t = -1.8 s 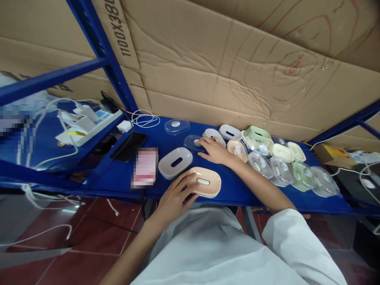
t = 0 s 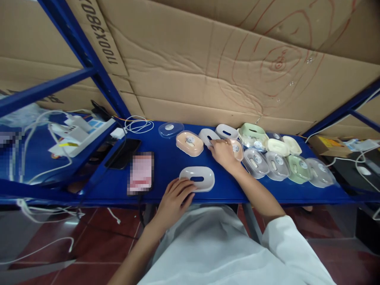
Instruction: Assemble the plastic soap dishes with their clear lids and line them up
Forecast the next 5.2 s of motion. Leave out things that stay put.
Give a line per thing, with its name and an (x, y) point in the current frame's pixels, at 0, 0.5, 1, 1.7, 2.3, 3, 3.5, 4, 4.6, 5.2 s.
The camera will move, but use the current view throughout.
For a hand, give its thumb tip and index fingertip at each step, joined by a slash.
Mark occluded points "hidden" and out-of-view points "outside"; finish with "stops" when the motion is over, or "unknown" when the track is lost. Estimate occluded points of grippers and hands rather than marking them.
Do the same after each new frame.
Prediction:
grey slotted soap dish: (197, 179) (196, 178) (197, 178) (192, 174) (177, 167) (175, 165) (176, 165) (205, 174) (208, 177) (204, 182)
grey slotted soap dish: (209, 138) (212, 143) (212, 143) (212, 143) (213, 142) (208, 171) (206, 178) (208, 187) (209, 186) (205, 192)
cream soap dish base: (277, 147) (277, 147) (277, 147) (278, 138) (207, 177) (206, 184) (204, 189) hidden hidden hidden
left hand: (191, 193)/(197, 188) (191, 192)/(196, 189) (191, 192)/(196, 188) (188, 188)/(191, 183) (177, 182)/(179, 174) (182, 185)/(186, 170) (179, 181)/(184, 171) (194, 191)/(204, 182) (196, 194)/(208, 186) (200, 197)/(191, 171)
right hand: (211, 147)/(211, 146) (237, 145)/(230, 138) (274, 139)/(277, 135) (279, 136)/(277, 134) (207, 161)/(204, 153) (224, 184)/(215, 176) (215, 193)/(208, 184) (215, 192)/(215, 172) (216, 190)/(210, 181) (212, 197)/(208, 190)

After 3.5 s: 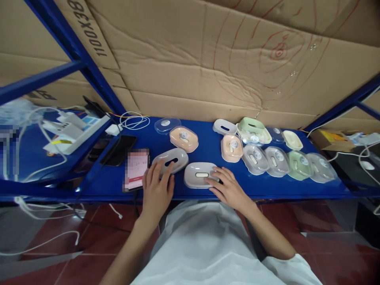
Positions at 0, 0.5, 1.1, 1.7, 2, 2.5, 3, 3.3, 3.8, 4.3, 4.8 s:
grey slotted soap dish: (170, 162) (200, 170) (204, 173) (199, 178) (198, 179) (198, 164) (211, 140) (206, 135) (199, 130) stops
grey slotted soap dish: (201, 174) (203, 184) (204, 182) (199, 189) (197, 190) (199, 181) (196, 177) (198, 178) (196, 178) (192, 177) (197, 179)
clear plastic lid: (167, 125) (167, 125) (167, 125) (167, 125) (167, 125) (167, 125) (167, 125) (165, 125) (164, 121) (192, 173) (196, 175)
left hand: (174, 178)/(179, 167) (189, 187)/(199, 178) (192, 190)/(204, 182) (196, 193)/(187, 167) (198, 194)/(186, 169) (198, 192)/(187, 167) (196, 188)/(190, 170) (196, 190)/(194, 176) (196, 192)/(194, 177) (191, 187)/(179, 166) (191, 190)/(189, 169)
right hand: (212, 189)/(204, 180) (211, 188)/(211, 168) (212, 186)/(207, 177) (207, 193)/(203, 187) (202, 196)/(198, 180) (209, 162)/(204, 158) (206, 150)/(202, 141) (188, 124)/(177, 121) (173, 128)/(167, 118) (209, 181)/(195, 169) (207, 187)/(196, 177)

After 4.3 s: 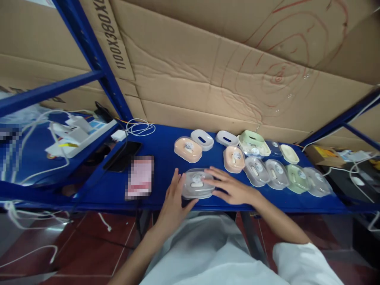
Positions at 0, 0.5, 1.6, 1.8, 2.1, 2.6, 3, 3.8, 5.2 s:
grey slotted soap dish: (202, 139) (202, 139) (202, 139) (213, 138) stops
grey slotted soap dish: (198, 185) (202, 187) (177, 150) (167, 145) stops
grey slotted soap dish: (227, 139) (227, 139) (227, 139) (227, 139) (226, 148) (209, 175) (197, 179) (202, 183) (205, 184)
clear plastic lid: (198, 182) (201, 183) (176, 146) (166, 141) stops
peach soap dish with lid: (234, 159) (234, 159) (205, 162) (200, 159) (196, 153) stops
cream soap dish base: (261, 150) (261, 150) (261, 150) (261, 150) (261, 150) (261, 149) (257, 134) (208, 196) hidden
clear plastic lid: (254, 151) (254, 151) (254, 151) (254, 151) (254, 151) (254, 151) (254, 151) (254, 151) (225, 161)
left hand: (195, 197)/(185, 174) (195, 199)/(194, 177) (177, 159)/(185, 147) (192, 167)/(194, 153) (194, 168)/(196, 153) (213, 189)/(219, 181) (200, 193)/(205, 187) (203, 197)/(207, 189) (197, 197)/(200, 182)
right hand: (214, 191)/(202, 177) (212, 196)/(201, 186) (208, 176)/(204, 160) (213, 158)/(212, 144) (218, 158)/(216, 148) (265, 151)/(265, 149) (271, 141)/(270, 141) (216, 199)/(212, 180) (222, 171)/(215, 151)

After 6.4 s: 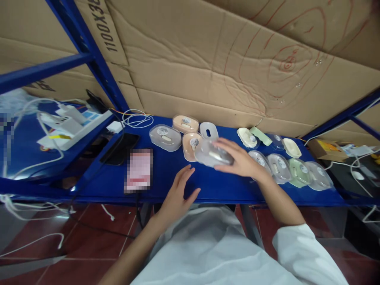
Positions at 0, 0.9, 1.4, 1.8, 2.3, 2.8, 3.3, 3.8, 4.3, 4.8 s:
grey slotted soap dish: (208, 132) (208, 132) (208, 132) (209, 133) (207, 179) (206, 181) (200, 173) (215, 170) (209, 172) (208, 176)
grey slotted soap dish: (214, 155) (199, 125) (188, 121) stops
cream soap dish base: (246, 137) (246, 137) (246, 137) (246, 137) (246, 137) (233, 138) (220, 173) (216, 180) hidden hidden
clear plastic lid: (213, 150) (199, 120) (188, 116) (185, 115) stops
clear plastic lid: (252, 140) (252, 140) (252, 140) (252, 140) (252, 140) (252, 140) (252, 140) (252, 140) (252, 144) (225, 149)
left hand: (196, 188)/(195, 169) (197, 189)/(201, 179) (197, 190)/(201, 182) (197, 190)/(202, 183) (200, 193)/(208, 181) (201, 193)/(206, 186) (199, 186)/(201, 182) (207, 184)/(213, 176) (201, 187)/(207, 180) (201, 189)/(204, 183)
right hand: (213, 166)/(210, 143) (202, 131)/(203, 119) (194, 128)/(188, 119) (213, 141)/(211, 137) (237, 166)/(226, 159) (231, 143)/(232, 142) (226, 180)/(225, 161) (224, 183)/(219, 172) (240, 142)/(245, 142) (222, 160)/(222, 147)

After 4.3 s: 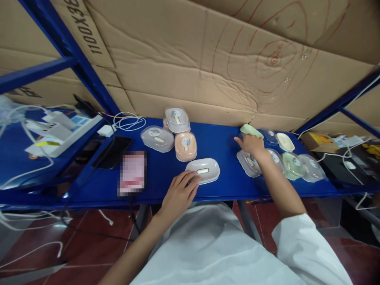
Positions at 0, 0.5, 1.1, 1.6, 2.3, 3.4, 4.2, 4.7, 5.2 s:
grey slotted soap dish: (202, 171) (202, 175) (203, 176) (204, 179) (223, 154) (201, 132) stops
green slotted soap dish: (252, 131) (252, 131) (252, 131) (252, 131) (252, 131) (221, 147) (196, 171) (192, 167) (201, 172)
clear plastic lid: (245, 140) (218, 147) (204, 174) (206, 176) (222, 151) (201, 129) stops
cream soap dish base: (285, 142) (285, 142) (285, 142) (285, 142) (285, 142) (285, 142) (280, 139) (202, 189) (200, 195)
left hand: (196, 186)/(202, 179) (196, 187)/(198, 182) (195, 187)/(196, 170) (197, 191)/(196, 173) (196, 187)/(197, 172) (197, 187)/(200, 178) (196, 188)/(201, 178) (193, 184)/(196, 176) (205, 205)/(206, 183)
right hand: (234, 139)/(239, 139) (216, 158)/(216, 145) (210, 190)/(199, 180) (212, 194)/(201, 184) (219, 165)/(218, 151) (230, 155)/(225, 151) (278, 139)/(284, 139) (219, 182)/(211, 182) (214, 189)/(205, 179)

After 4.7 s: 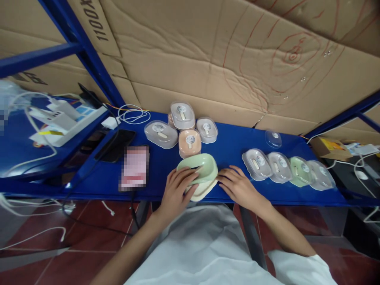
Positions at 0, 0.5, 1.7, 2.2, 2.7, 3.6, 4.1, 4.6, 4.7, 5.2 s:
green slotted soap dish: (198, 169) (206, 174) (198, 167) (200, 170) (202, 174) (203, 174) (203, 171) (204, 171) stops
cream soap dish base: (204, 190) (202, 196) (200, 179) hidden hidden hidden hidden hidden hidden hidden
clear plastic lid: (274, 139) (274, 139) (274, 139) hidden hidden (203, 170) (203, 167) (203, 168) (204, 168) (208, 167)
grey soap dish with lid: (257, 164) (257, 164) (257, 164) (257, 164) (257, 164) (257, 164) (257, 164) (257, 164) (255, 162) (242, 140)
left hand: (195, 184)/(199, 175) (207, 206)/(209, 184) (197, 184)/(199, 180) (193, 183)/(197, 180) (198, 186)/(194, 181) (197, 185)/(196, 165) stops
right hand: (223, 184)/(214, 182) (217, 190)/(208, 179) (209, 180)/(202, 173) unknown

